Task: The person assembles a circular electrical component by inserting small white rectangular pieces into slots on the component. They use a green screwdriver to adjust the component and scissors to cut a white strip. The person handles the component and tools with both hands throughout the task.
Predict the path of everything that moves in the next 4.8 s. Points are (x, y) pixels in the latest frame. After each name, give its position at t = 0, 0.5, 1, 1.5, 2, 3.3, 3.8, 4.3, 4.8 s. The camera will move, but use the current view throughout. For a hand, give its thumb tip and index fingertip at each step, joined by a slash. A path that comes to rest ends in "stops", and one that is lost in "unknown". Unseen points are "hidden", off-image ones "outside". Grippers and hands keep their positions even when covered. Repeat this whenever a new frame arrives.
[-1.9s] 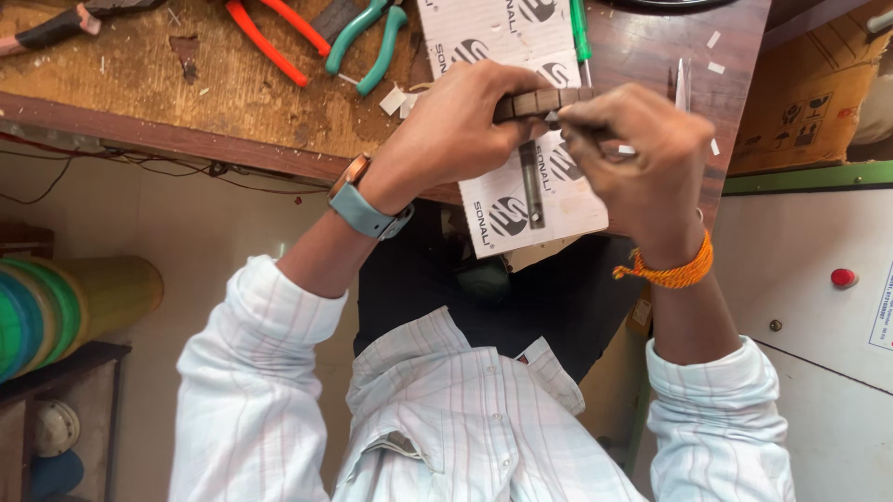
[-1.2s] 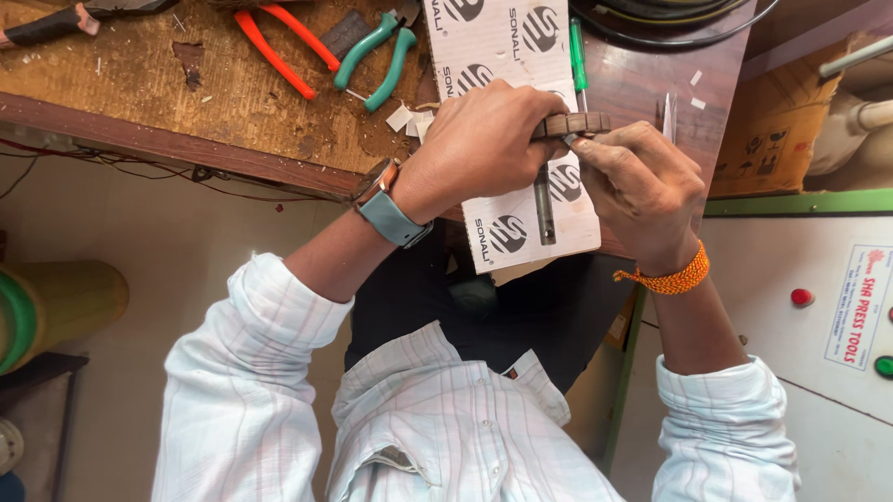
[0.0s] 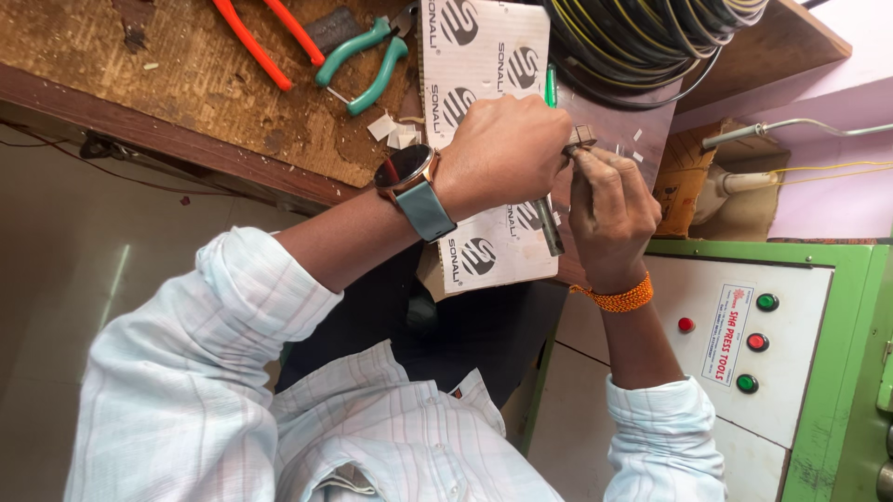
round slotted motor stator with shaft: (569, 138) (576, 143) (569, 140) (564, 138) (550, 142) (559, 179) (534, 194) stops
small white rectangular insulation piece: (571, 151) hidden hidden hidden hidden (560, 191) hidden hidden hidden
left hand: (543, 157)/(531, 156) (553, 165)/(545, 158) (540, 153)/(528, 154) (523, 151)/(517, 150) (537, 152)/(526, 156) (536, 194)/(553, 155) (509, 225)/(540, 169) (528, 211)/(530, 165) (537, 207)/(531, 166)
right hand: (581, 157)/(583, 152) (579, 157)/(581, 151) (580, 157)/(579, 151) (580, 156)/(579, 149) (576, 158)/(575, 145) (554, 195)/(602, 151) (529, 213)/(565, 176) (529, 208)/(562, 177) (533, 201)/(565, 170)

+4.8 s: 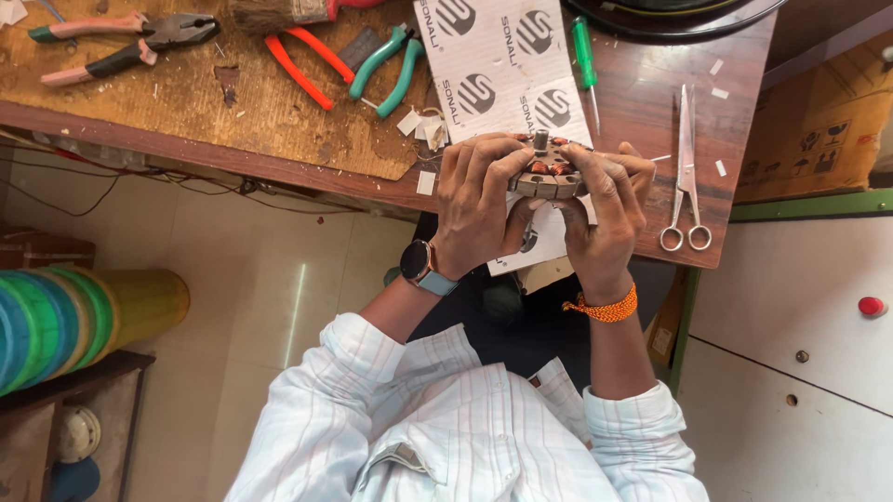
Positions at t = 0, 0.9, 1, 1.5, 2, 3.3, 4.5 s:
round slotted motor stator with shaft: (544, 176) (558, 186) (573, 186) (560, 129) (564, 124) (564, 98) (548, 98)
left hand: (546, 193)/(527, 152) (543, 208)/(567, 164) (543, 196)/(570, 152) (554, 155)/(551, 118) (554, 146)/(553, 118) (551, 125)/(544, 109) (527, 113)/(534, 65)
right hand: (545, 187)/(571, 149) (552, 220)/(588, 178) (572, 211)/(600, 198) (580, 139)/(583, 132) (579, 139)/(574, 131) (585, 110)/(588, 102) (574, 106)/(565, 87)

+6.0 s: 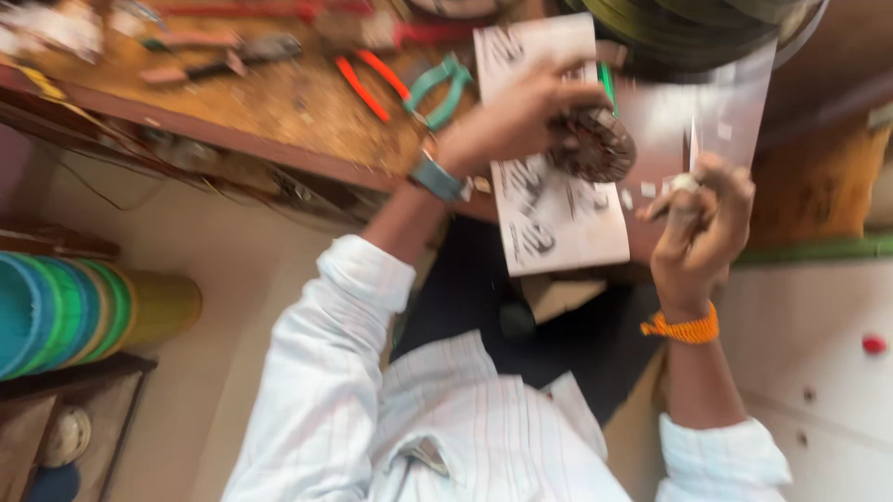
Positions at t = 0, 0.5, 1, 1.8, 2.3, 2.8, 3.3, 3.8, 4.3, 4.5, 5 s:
round slotted motor stator with shaft: (589, 142) (552, 143) (549, 153) (545, 137) (591, 140) (577, 163) stops
green-handled screwdriver: (607, 86) (607, 86) (605, 112) (606, 107) (797, 168) (714, 191) (671, 153) (616, 136) (637, 183) (631, 196) (641, 122)
small white rectangular insulation piece: (682, 183) (619, 176) stops
left hand: (590, 142)/(627, 94) (518, 109)/(534, 74) (565, 193)/(516, 135) (545, 183)/(505, 124) (576, 158)/(586, 108) (565, 185)/(580, 130) (581, 182)/(577, 132) (575, 189)/(580, 146) (579, 180)/(592, 134) (579, 180)/(587, 141) (580, 187)/(587, 146)
right hand: (677, 184)/(685, 168) (651, 181)/(653, 164) (590, 116)/(614, 101) (610, 111)/(619, 72) (817, 170)/(848, 151) (711, 197)/(846, 190) (671, 165)/(786, 139) (636, 174)/(693, 113) (631, 207)/(667, 187) (631, 205)/(639, 184) (639, 153)/(718, 104)

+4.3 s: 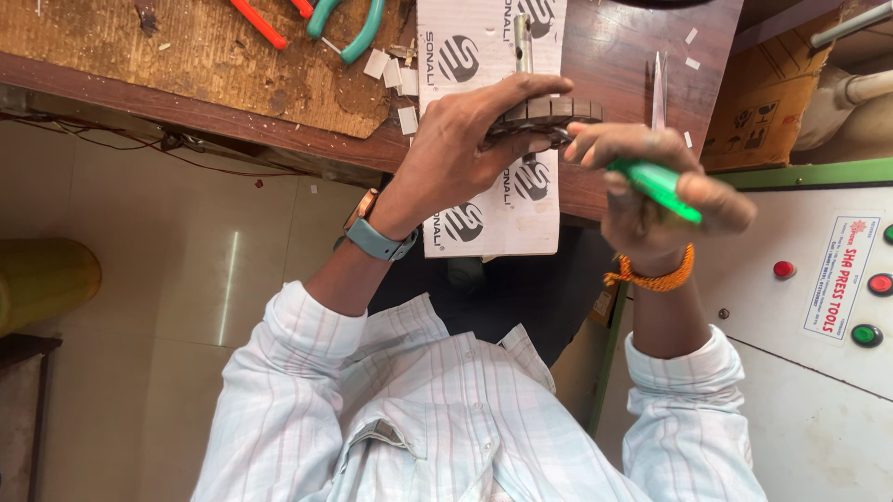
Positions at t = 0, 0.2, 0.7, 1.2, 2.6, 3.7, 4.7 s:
green-handled screwdriver: (645, 181) (632, 191) (661, 100) (651, 142) (643, 141) (661, 126) (758, 57)
left hand: (547, 144)/(562, 85) (547, 142)/(557, 94) (548, 149)/(555, 98) (552, 141)/(557, 85) (539, 137)/(551, 83) (539, 150)/(562, 92) (544, 136)/(555, 102)
right hand: (616, 184)/(663, 163) (615, 181)/(625, 153) (628, 117)/(735, 50) (615, 150)/(694, 118) (613, 141)/(686, 119) (624, 134)/(706, 96) (689, 85)/(761, 32)

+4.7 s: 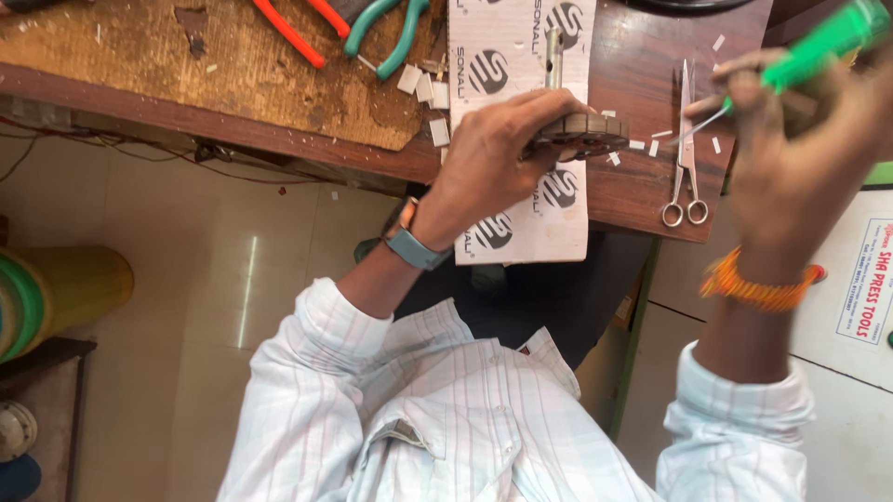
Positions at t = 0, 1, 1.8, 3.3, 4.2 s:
round slotted motor stator with shaft: (575, 135) (572, 156) (568, 148) (573, 149) (578, 149)
green-handled screwdriver: (788, 67) (648, 81) stops
small white rectangular insulation piece: (608, 114) (608, 114) (608, 114) (627, 115) (610, 159)
left hand: (569, 146)/(581, 112) (565, 175)/(590, 129) (570, 159)/(571, 129) (572, 168)/(569, 133) (577, 167)/(590, 122)
right hand: (717, 95)/(791, 42) (598, 178)/(577, 133) (588, 170)/(579, 123) (636, 115)/(647, 98) (607, 155)/(619, 155)

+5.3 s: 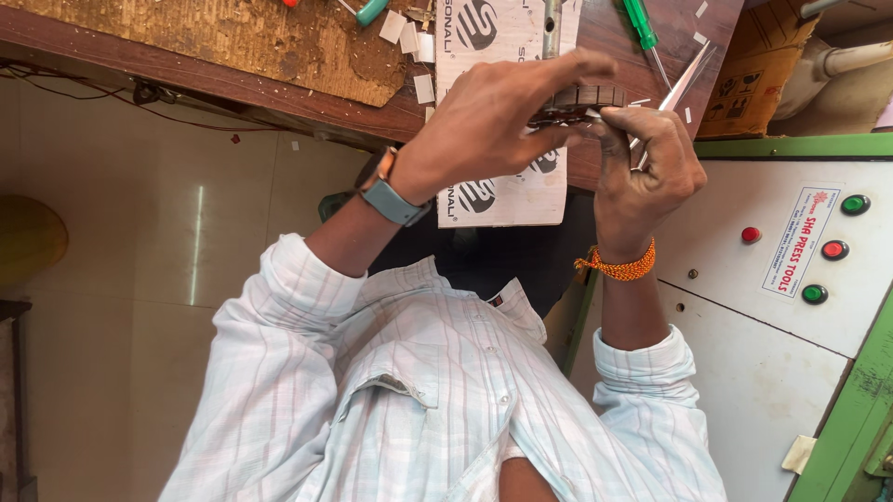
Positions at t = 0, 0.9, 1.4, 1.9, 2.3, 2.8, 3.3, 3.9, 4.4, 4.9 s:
round slotted motor stator with shaft: (572, 106) (576, 90) (582, 82) (582, 82) (583, 74) (573, 63) (569, 65) (563, 101) (551, 122) (550, 151)
small white rectangular insulation piece: (593, 114) (581, 105) (586, 102) (584, 96) (589, 91) (580, 88) (570, 84) (566, 111) (558, 102) hidden
left hand: (576, 126)/(597, 59) (552, 110)/(569, 77) (549, 106)/(548, 91) (552, 106)/(547, 96) (555, 100)/(547, 88) (560, 94)/(542, 84) (554, 90)/(542, 79) (551, 126)/(552, 91) (549, 163)/(546, 93) (541, 175)/(539, 123)
right hand: (590, 114)/(610, 111) (585, 113)/(597, 112) (592, 99)/(602, 97) (589, 98)/(600, 92) (592, 97)/(604, 91) (580, 87)/(579, 71) (581, 83)/(580, 73) (562, 107)/(608, 62) (549, 144)/(576, 102) (543, 165)/(570, 118)

